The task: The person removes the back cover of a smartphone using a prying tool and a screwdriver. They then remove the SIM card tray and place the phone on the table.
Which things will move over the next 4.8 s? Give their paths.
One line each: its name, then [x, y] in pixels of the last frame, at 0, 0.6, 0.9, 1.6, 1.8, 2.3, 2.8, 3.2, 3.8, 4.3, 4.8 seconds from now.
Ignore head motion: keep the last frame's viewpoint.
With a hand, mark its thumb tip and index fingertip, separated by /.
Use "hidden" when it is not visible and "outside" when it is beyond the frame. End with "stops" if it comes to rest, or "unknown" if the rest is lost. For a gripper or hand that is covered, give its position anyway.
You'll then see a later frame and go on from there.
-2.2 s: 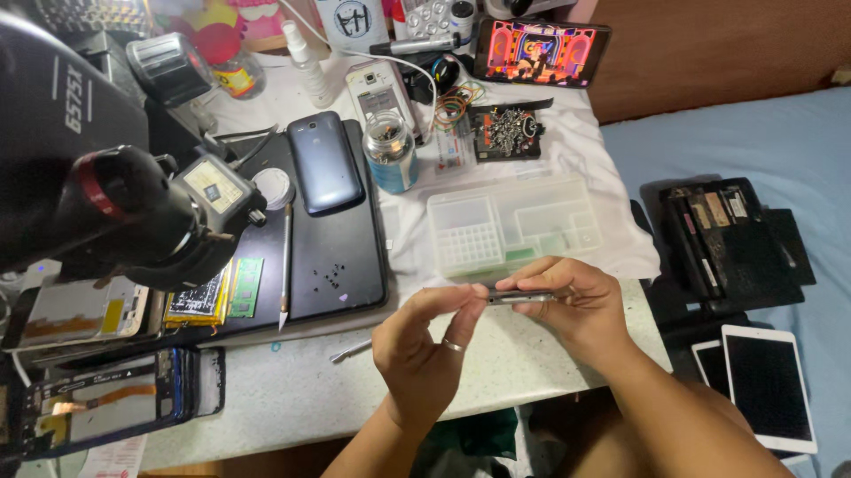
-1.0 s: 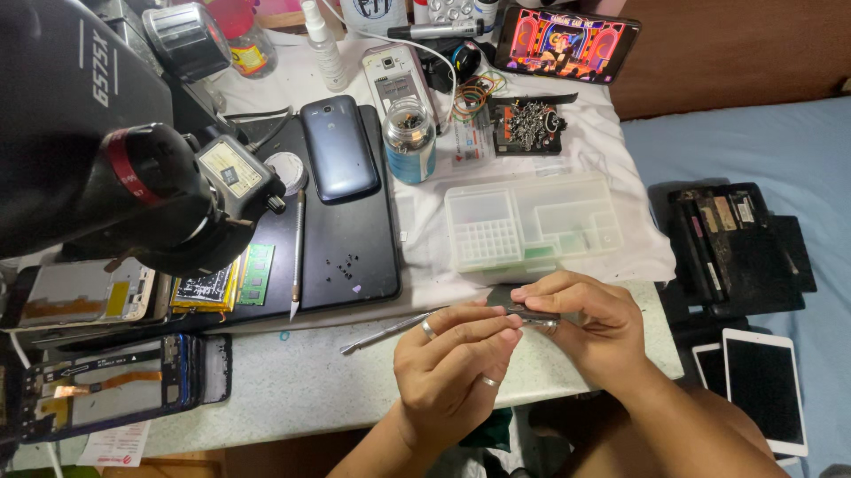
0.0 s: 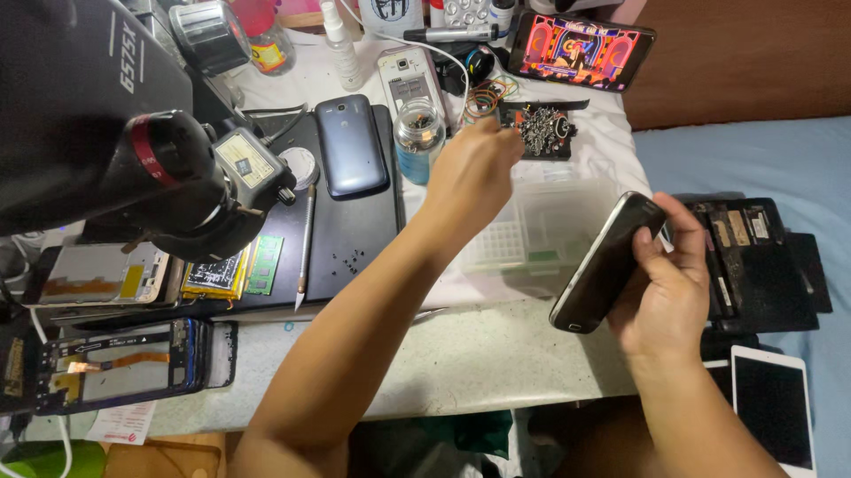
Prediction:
Samsung smartphone: [606, 263] [588, 246] [564, 248] [567, 295] [576, 284] [518, 282] [515, 280] [516, 281] [517, 283] [516, 286] [523, 284]
dark phone back cover: hidden hidden hidden [567, 294] [576, 281] [518, 281] [515, 277] [516, 278] [516, 280] [516, 284] [523, 282]
metal prying knife: [306, 246] [306, 246] [306, 246] [306, 246] [306, 246] [312, 234] [324, 306] [403, 405] [456, 429] [431, 412] [462, 418]
left hand: [502, 158]/[509, 160] [530, 143]/[536, 146] [506, 289]/[503, 257] [334, 351]/[332, 344] [317, 334]/[311, 327] [295, 286]/[294, 258] [362, 378]/[346, 308] [466, 355]/[449, 355] [482, 357]/[471, 368] [469, 351]/[467, 350] [484, 339]/[477, 348]
right hand: [640, 234]/[661, 199] [639, 226]/[658, 207] [610, 234]/[631, 217] [551, 332]/[578, 227] [563, 326]/[577, 224] [509, 330]/[528, 237] [507, 318]/[528, 239] [507, 319]/[530, 239] [507, 318]/[530, 244] [503, 329]/[528, 240] [508, 332]/[538, 238]

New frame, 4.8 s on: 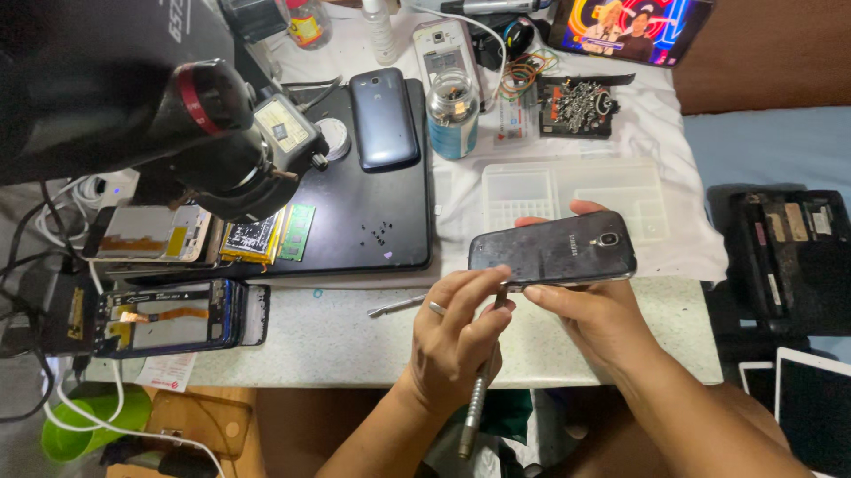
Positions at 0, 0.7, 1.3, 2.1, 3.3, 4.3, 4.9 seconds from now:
Samsung smartphone: [552, 251] [575, 249] [563, 267] [543, 272] [478, 315] [480, 334] [482, 330]
dark phone back cover: [552, 248] [576, 246] [563, 263] [542, 268] [374, 264] [326, 224] [329, 222]
metal prying knife: [483, 377] [456, 380] [408, 360] [415, 394] [294, 393] [269, 338] [286, 362]
left hand: [508, 300]/[499, 305] [492, 307]/[479, 316] [480, 309]/[462, 311] [468, 330]/[447, 334] [342, 334]/[308, 341] [322, 288]/[299, 291] [331, 303]/[307, 308]
right hand: [534, 297]/[570, 205] [563, 289]/[594, 200] [581, 300]/[560, 199] [557, 286]/[535, 205] [491, 340]/[463, 256] [557, 257]/[464, 278] [554, 246]/[463, 274]

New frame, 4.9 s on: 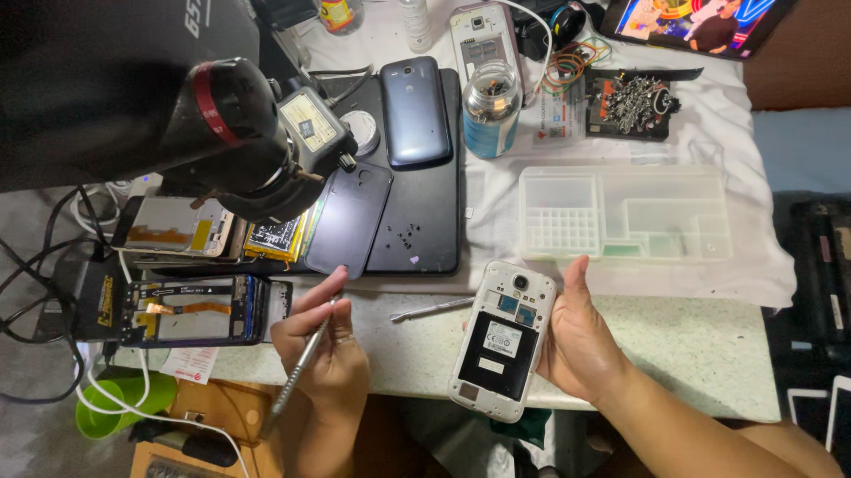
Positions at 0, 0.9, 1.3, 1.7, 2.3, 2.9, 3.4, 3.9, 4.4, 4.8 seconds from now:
Samsung smartphone: [504, 341] [559, 369] [528, 354] [523, 378] stops
metal prying knife: [300, 364] [375, 329] [365, 329] [436, 346] [433, 345] [445, 340] [445, 337] [445, 328] [436, 343] [443, 347]
left hand: [348, 305]/[324, 309] [405, 318]/[415, 314] [405, 323]/[397, 315] [479, 352]/[470, 339] [477, 356]/[466, 343] [496, 359]/[484, 343] [491, 353]/[482, 342] [400, 315]/[418, 303] [392, 326]/[424, 334] [404, 350]/[431, 363]
right hand: [586, 257]/[485, 280] [542, 319]/[546, 290] [565, 344]/[578, 316] [522, 351]/[516, 326] [515, 357]/[514, 360] [510, 365]/[494, 351] [510, 361]/[507, 352] [501, 346]/[504, 338] [489, 374]/[489, 362] [491, 379]/[490, 373]

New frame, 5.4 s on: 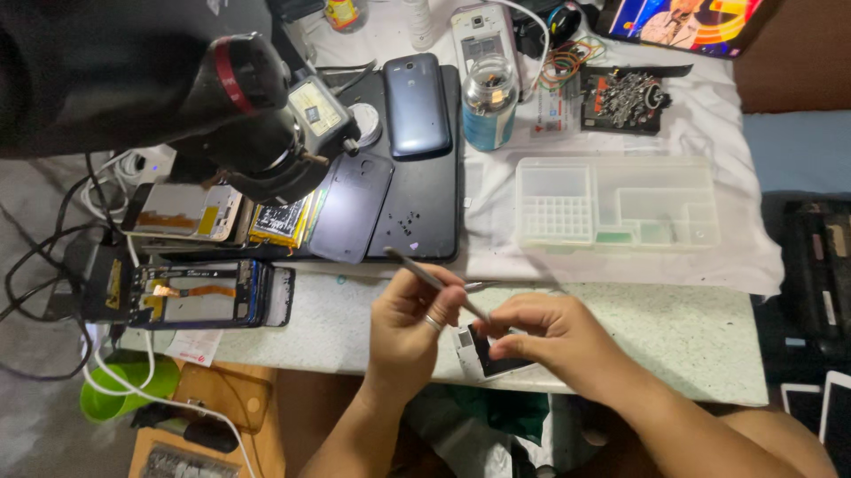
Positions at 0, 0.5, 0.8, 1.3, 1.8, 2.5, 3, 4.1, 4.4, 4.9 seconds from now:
Samsung smartphone: [505, 351] [505, 351] [505, 351] [505, 351] [505, 351] [505, 351] [520, 335] [506, 320] stops
metal prying knife: [441, 288] [436, 288] [441, 295] [424, 335] [434, 317] [362, 197] stops
straight metal tweezers: [475, 285] [475, 285] [475, 285] [475, 285] [475, 285] [435, 280] [443, 279] [382, 198] stops
clear plastic tool box: [616, 203] [616, 203] [616, 203] [616, 203] [616, 203] [616, 203] [616, 203] [615, 201] [623, 198] [616, 166]
left hand: [460, 288]/[459, 279] [428, 277]/[436, 277] [447, 290]/[448, 287] [364, 316]/[411, 347] [420, 327]/[430, 315] [392, 278]/[398, 263] [410, 290]/[409, 279] [423, 232]/[418, 223] [542, 275]/[545, 237] [505, 257]/[506, 228]
right hand: [495, 343]/[483, 335] [506, 323]/[500, 331] [511, 338]/[500, 334] [480, 354]/[484, 342] [500, 324]/[504, 294] [496, 291]/[492, 278] [560, 366]/[540, 310] [649, 258]/[652, 203] [686, 187]/[740, 163] [636, 184]/[644, 163]

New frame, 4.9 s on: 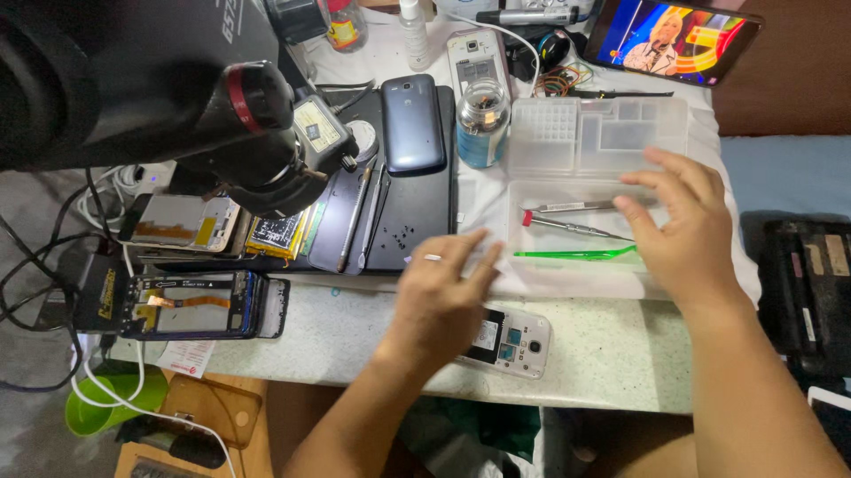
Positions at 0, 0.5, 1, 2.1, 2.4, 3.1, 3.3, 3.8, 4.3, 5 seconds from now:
red-capped screwdriver: [572, 226] [564, 212] [446, 319] [407, 329] [408, 329] [411, 331] [412, 331] [421, 338] hidden hidden
left hand: [493, 273]/[495, 245] [405, 274]/[400, 261] [443, 331]/[422, 296] [417, 327]/[410, 311] [419, 329]/[413, 310] [419, 331]/[414, 315] [421, 330]/[416, 314] [423, 342]/[428, 328] [426, 342]/[431, 331] [434, 346]/[422, 340]
right hand: [618, 205]/[624, 185] [585, 227]/[593, 218] [521, 328]/[503, 315] [498, 369]/[443, 341] [501, 370]/[444, 340] [501, 371]/[444, 341] [502, 371]/[445, 341] [502, 370]/[444, 340] [502, 371]/[445, 341] [501, 376]/[455, 347]

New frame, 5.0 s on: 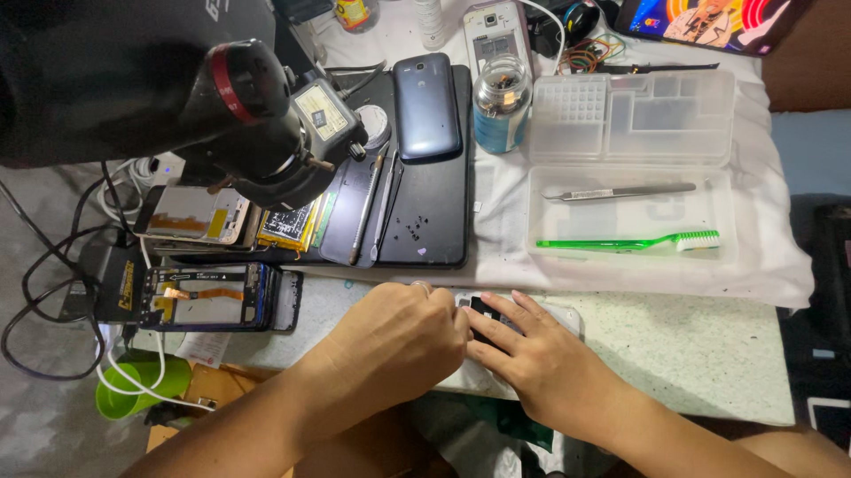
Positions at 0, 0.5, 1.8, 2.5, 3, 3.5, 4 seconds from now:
red-capped screwdriver: hidden hidden hidden hidden hidden [440, 326] [450, 431]
left hand: [446, 339]/[434, 332] [451, 337]/[451, 325] [435, 327]/[441, 318] [431, 324]/[434, 319] [430, 320]/[427, 324] [438, 330]/[419, 327] [485, 405]/[465, 387]
right hand: [516, 371]/[469, 340] [505, 365]/[470, 341] [488, 368]/[462, 337] [466, 335]/[461, 323] [456, 333]/[459, 317] [459, 331]/[458, 321] [443, 408]/[431, 392]

